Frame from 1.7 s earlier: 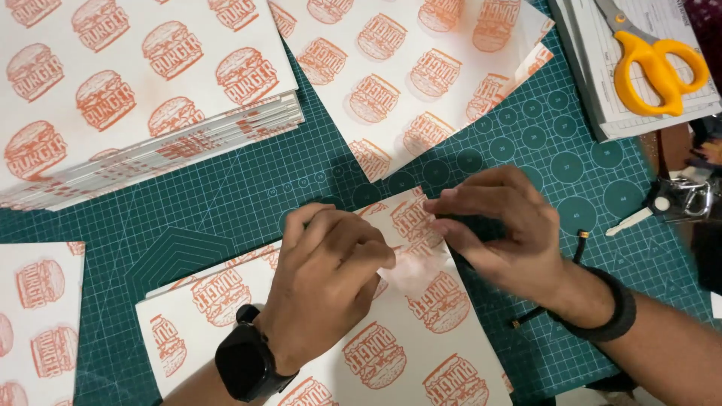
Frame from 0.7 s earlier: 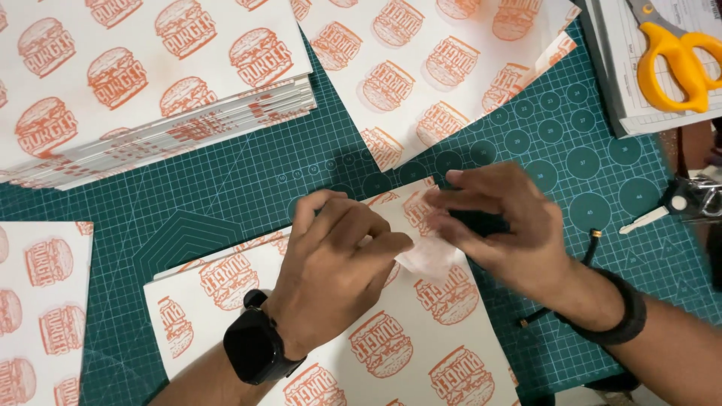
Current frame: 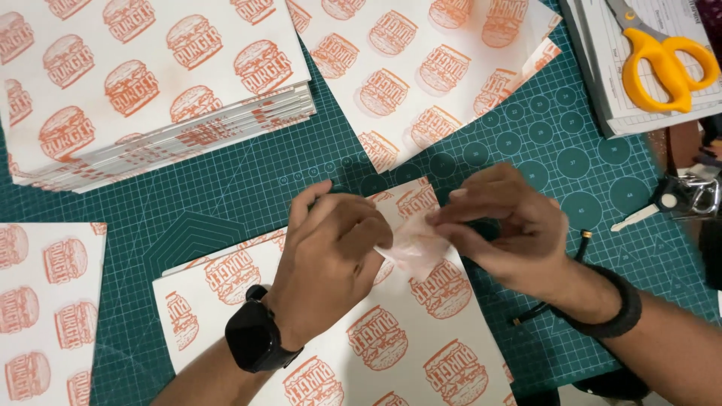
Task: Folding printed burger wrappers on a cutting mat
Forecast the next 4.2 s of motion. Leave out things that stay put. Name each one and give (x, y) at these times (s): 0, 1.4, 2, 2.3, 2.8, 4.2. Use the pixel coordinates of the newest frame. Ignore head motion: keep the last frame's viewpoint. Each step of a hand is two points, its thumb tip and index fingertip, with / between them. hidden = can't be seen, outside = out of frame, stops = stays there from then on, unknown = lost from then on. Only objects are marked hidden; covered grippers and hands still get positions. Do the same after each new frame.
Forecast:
thin stack of burger-print wrappers: (336, 311) (325, 311) (320, 315) stops
right hand: (440, 226)/(451, 197) (445, 213)/(453, 184) (431, 218)/(440, 183) (450, 217)/(459, 193) (447, 226)/(458, 207) (434, 222)/(444, 186)

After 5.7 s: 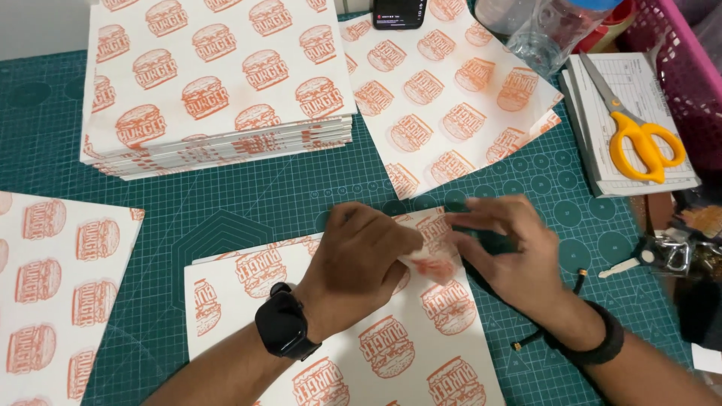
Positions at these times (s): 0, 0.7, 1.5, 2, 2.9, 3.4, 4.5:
thin stack of burger-print wrappers: (336, 320) (342, 320) (351, 316) stops
right hand: (452, 238)/(469, 212) (448, 252)/(464, 221) (443, 245)/(456, 213) (450, 251)/(469, 218) (445, 244)/(455, 229) (446, 241)/(460, 217) (450, 247)/(463, 233)

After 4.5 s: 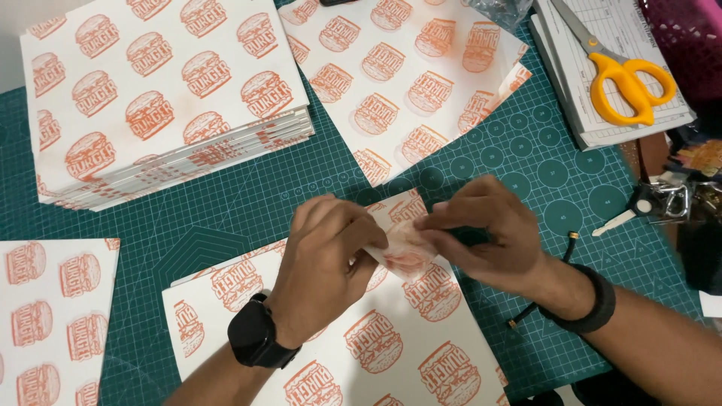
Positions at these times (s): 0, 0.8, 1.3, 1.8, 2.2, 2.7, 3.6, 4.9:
right hand: (423, 232)/(432, 216) (417, 223)/(423, 198) (416, 226)/(422, 203) (417, 231)/(423, 204) (416, 228)/(417, 196) (420, 220)/(424, 187) (424, 237)/(423, 221) (429, 237)/(436, 207)

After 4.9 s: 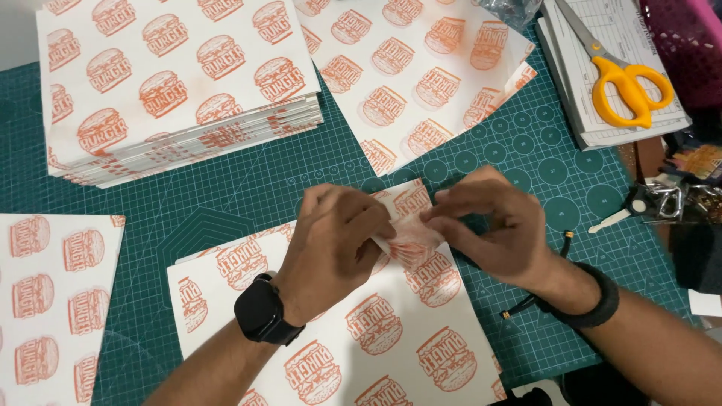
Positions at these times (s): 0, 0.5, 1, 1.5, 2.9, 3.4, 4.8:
right hand: (432, 225)/(441, 195) (425, 218)/(430, 186) (426, 212)/(430, 185) (437, 209)/(442, 180) (427, 230)/(435, 209) (423, 214)/(430, 187) (420, 218)/(430, 192)

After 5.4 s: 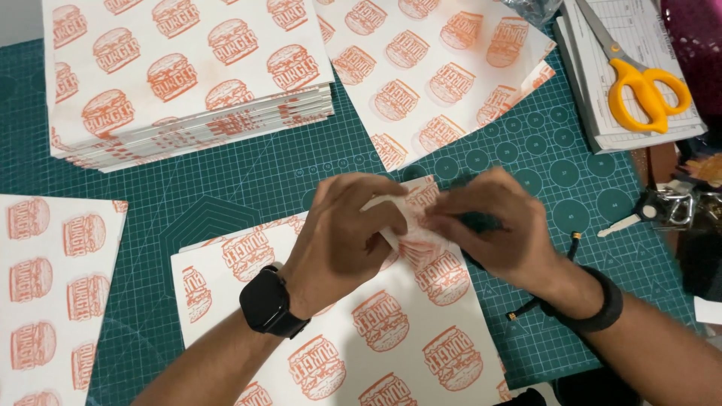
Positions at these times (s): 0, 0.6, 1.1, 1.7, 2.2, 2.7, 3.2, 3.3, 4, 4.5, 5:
left hand: (377, 233)/(396, 240) (376, 232)/(397, 237) (375, 228)/(400, 241) (373, 232)/(396, 240) (372, 234)/(398, 238) (376, 229)/(401, 234) (382, 232)/(401, 231) (378, 232)/(398, 233) (383, 230)/(405, 228) (373, 225)/(394, 236) (369, 233)/(388, 239)
right hand: (437, 221)/(445, 199) (437, 222)/(450, 195) (436, 219)/(445, 184) (440, 215)/(448, 185) (436, 207)/(441, 185) (434, 212)/(442, 182) (435, 209)/(438, 190) (434, 211)/(440, 190) (445, 231)/(458, 208) (436, 214)/(441, 190) (434, 238)/(444, 218)

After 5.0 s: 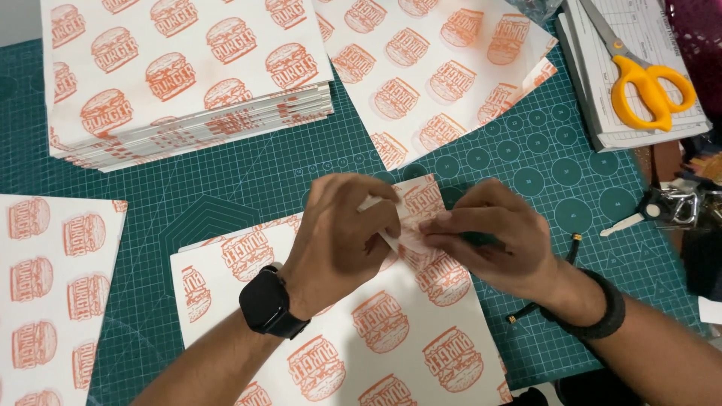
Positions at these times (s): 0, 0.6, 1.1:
left hand: (368, 234)/(387, 240) (375, 234)/(394, 238) (379, 231)/(396, 219)
right hand: (433, 238)/(443, 218) (432, 219)/(442, 199) (431, 275)/(447, 238)

